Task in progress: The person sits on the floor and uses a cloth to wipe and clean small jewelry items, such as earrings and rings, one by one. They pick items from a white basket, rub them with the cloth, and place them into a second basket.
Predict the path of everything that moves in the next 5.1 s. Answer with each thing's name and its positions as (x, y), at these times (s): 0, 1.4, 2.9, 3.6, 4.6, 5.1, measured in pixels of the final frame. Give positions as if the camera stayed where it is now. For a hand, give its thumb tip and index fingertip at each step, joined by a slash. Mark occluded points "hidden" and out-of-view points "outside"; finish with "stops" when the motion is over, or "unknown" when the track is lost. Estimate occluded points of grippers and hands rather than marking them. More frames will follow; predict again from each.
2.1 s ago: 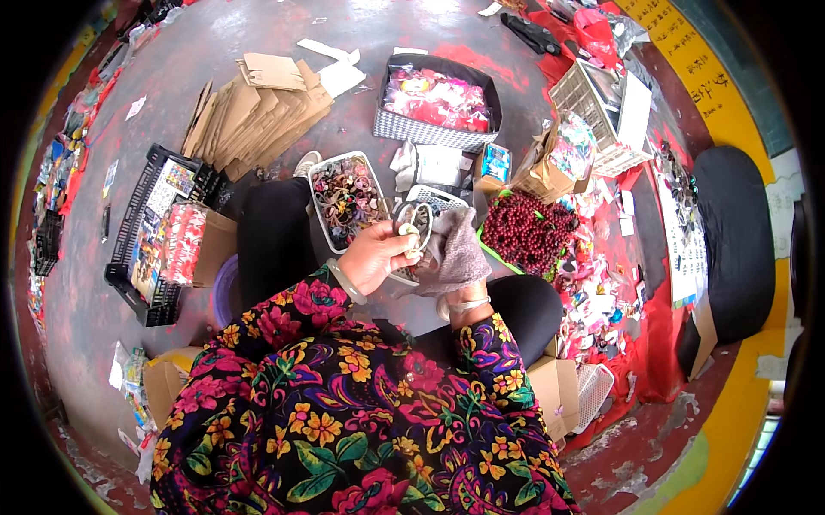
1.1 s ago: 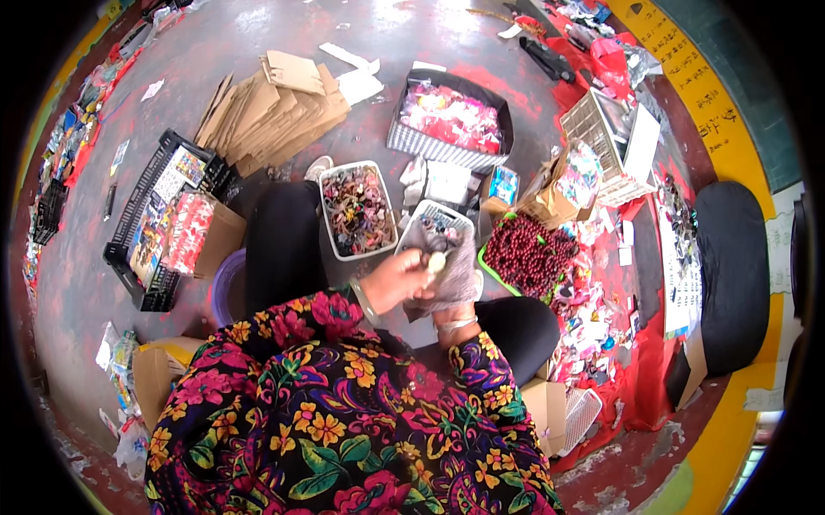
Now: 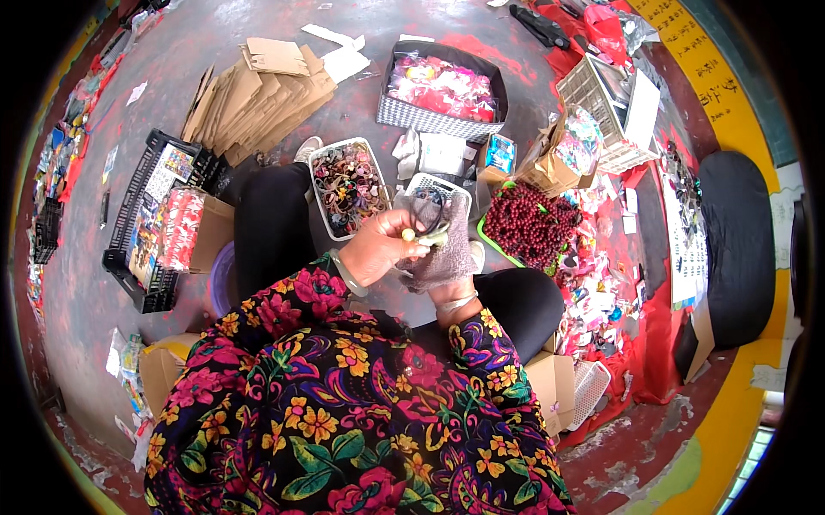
mauve cleaning cloth: (447, 250) (434, 265) (455, 245) (443, 243) (449, 239) (433, 272)
pale green beaded hair ties: (420, 236) (425, 229) (404, 217) (409, 238) (407, 235) (418, 240)
left hand: (420, 248)/(420, 233) (418, 233)/(426, 215) (384, 200)/(394, 195) (406, 225)/(411, 221) (413, 243)/(424, 230) (415, 245)/(428, 231)
right hand: (457, 209)/(428, 201) (438, 232)/(425, 224) (477, 228)/(449, 204) (437, 236)/(437, 215) (455, 233)/(457, 209) (429, 249)/(430, 233)

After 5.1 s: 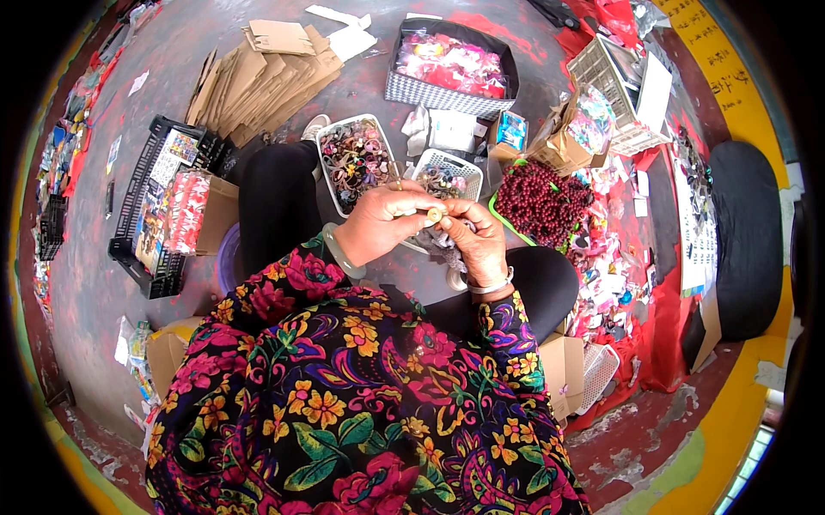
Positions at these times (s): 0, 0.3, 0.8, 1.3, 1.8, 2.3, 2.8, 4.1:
mauve cleaning cloth: (446, 247) (455, 251) (453, 250) (452, 249) (450, 249) (448, 257) (445, 256) (517, 252)
pale green beaded hair ties: (431, 214) (432, 217) (429, 222) (430, 221) (427, 221) (424, 223) (421, 216) (409, 227)
left hand: (427, 219)/(441, 205) (430, 222)/(442, 205) (428, 217)/(435, 210) (423, 215)/(434, 206) (424, 216)/(429, 207) (429, 220)/(433, 214) (424, 208)/(428, 210) (407, 212)/(408, 213)
right hand: (442, 223)/(443, 207) (445, 222)/(453, 210) (448, 224)/(456, 211) (448, 223)/(457, 207) (453, 212)/(447, 200) (461, 209)/(451, 213) (442, 219)/(440, 208) (557, 213)/(546, 209)

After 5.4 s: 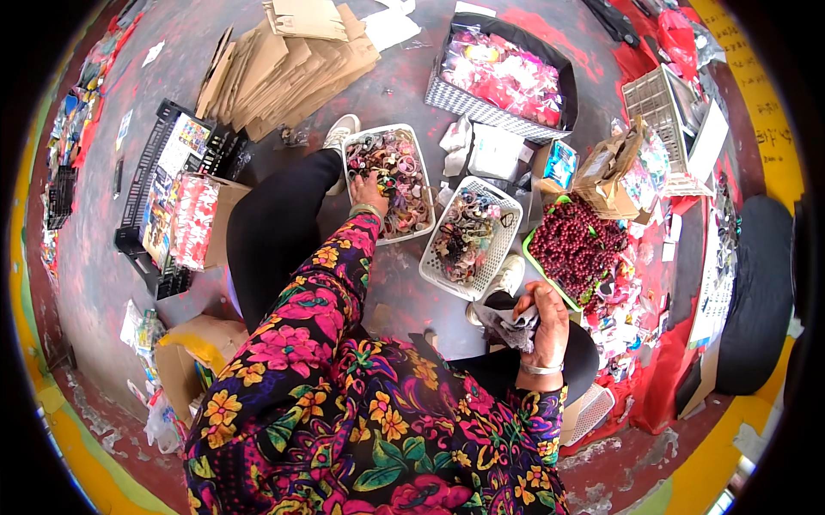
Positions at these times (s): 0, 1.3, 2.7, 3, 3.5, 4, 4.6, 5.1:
mauve cleaning cloth: (509, 327) (536, 304) (453, 279) (537, 308) (520, 317) (503, 309) (521, 314) (520, 319)
hair ties with yellow flower and red bead: hidden (444, 233) hidden (486, 304) (471, 260) (489, 281) (507, 304) (503, 302)
left hand: (379, 195)/(371, 177) (416, 200)/(452, 212) (502, 349)/(532, 334) (478, 259)/(509, 282) (451, 238)/(478, 241) (513, 302)/(513, 253) (501, 307)/(515, 285) (477, 288)/(492, 275)
right hand: (544, 287)/(530, 287) (588, 298)/(566, 271) (456, 290)/(453, 276) (522, 279)/(531, 260) (512, 296)/(533, 265) (513, 284)/(507, 254) (486, 297)/(508, 276) (494, 299)/(509, 287)

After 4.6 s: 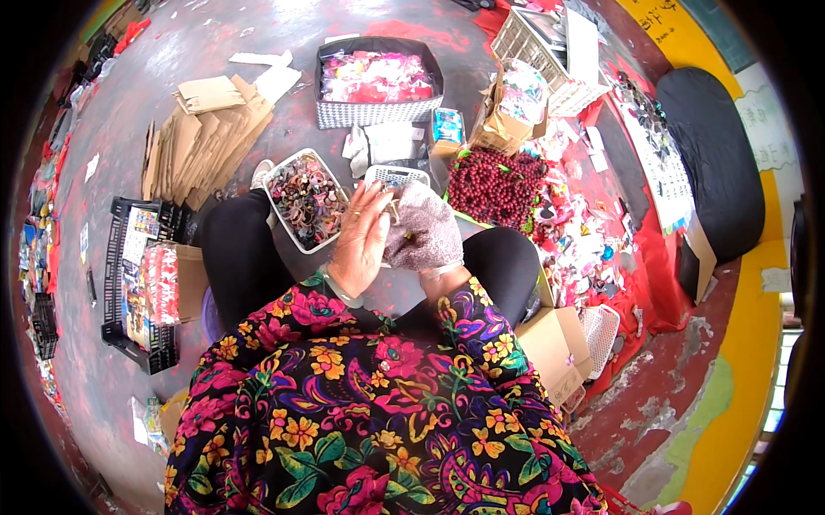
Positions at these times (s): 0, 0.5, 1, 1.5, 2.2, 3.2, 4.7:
hair ties with yellow flower and red bead: (400, 221) (395, 222) (402, 210) (409, 204) hidden hidden (383, 215)
left hand: (385, 218)/(391, 197) (358, 211)/(375, 203) (359, 211)/(375, 213) (364, 214)/(378, 215) (363, 214)/(378, 218) (355, 214)/(370, 219) (374, 221)/(381, 204)
right hand: (385, 229)/(393, 201) (388, 224)/(392, 205) (397, 219)/(403, 190) (401, 227)/(405, 202) (408, 213)/(405, 200) (405, 223)/(410, 189) (372, 230)/(380, 196)

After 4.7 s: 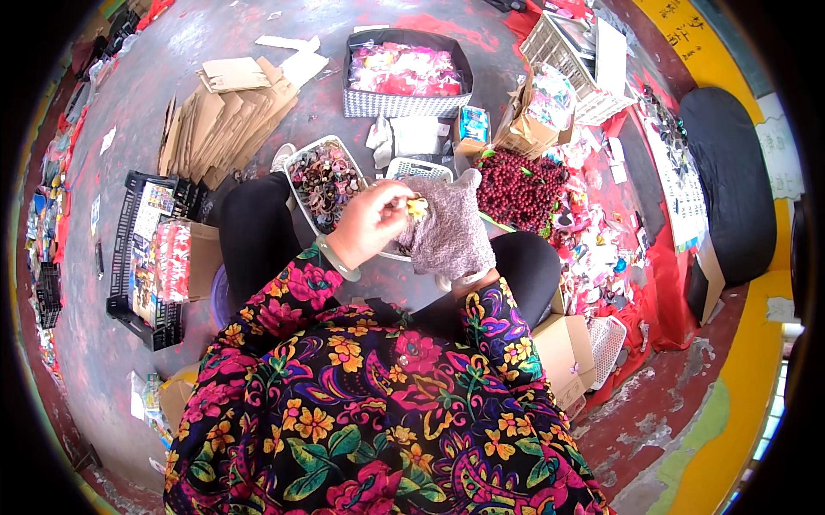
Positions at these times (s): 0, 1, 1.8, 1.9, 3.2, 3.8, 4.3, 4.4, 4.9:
hair ties with yellow flower and red bead: (412, 209) (397, 203) (416, 210) (409, 211) (424, 209) (415, 225) (419, 245) (420, 246) (406, 248)
left hand: (403, 215)/(412, 197) (403, 214)/(403, 192) (405, 214)/(409, 199) (397, 208)/(402, 195) (420, 223)/(424, 202) (411, 215)/(418, 209) (417, 236)/(426, 232) (416, 235)/(425, 229) (412, 228)/(413, 236)
right hand: (401, 223)/(411, 190) (418, 222)/(418, 194) (448, 204)/(434, 189) (440, 204)/(453, 198) (420, 234)/(430, 209) (422, 219)/(425, 196) (432, 232)/(443, 201) (432, 223)/(451, 191) (425, 232)/(426, 209)

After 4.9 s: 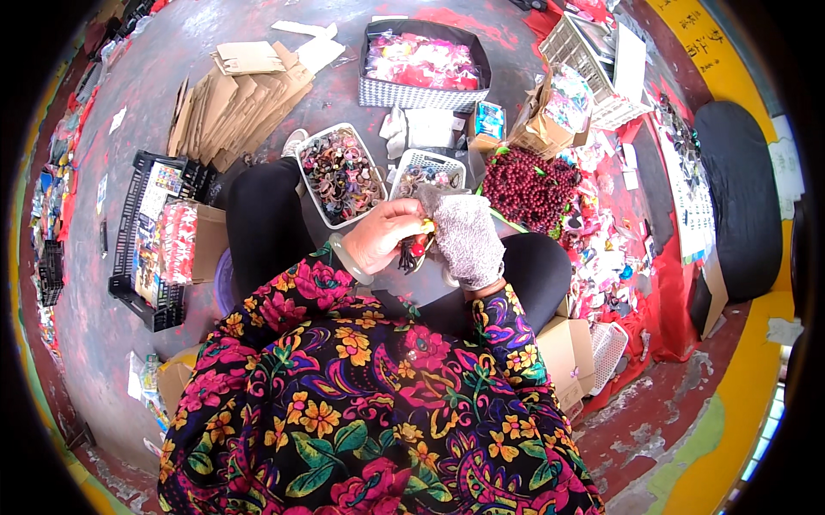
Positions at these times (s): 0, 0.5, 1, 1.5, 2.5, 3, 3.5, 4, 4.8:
left hand: (425, 222)/(425, 230) (427, 225)/(436, 222) (431, 237)/(439, 225) (425, 220)/(430, 206) (426, 225)/(420, 221) (429, 234)/(420, 224) (423, 216)/(429, 213) stops
right hand: (437, 227)/(439, 203) (442, 219)/(446, 209) (448, 218)/(455, 207) (435, 220)/(442, 209) (434, 220)/(440, 212) (441, 217)/(446, 206) (445, 217)/(461, 198) (442, 218)/(446, 213) (435, 228)/(447, 201)

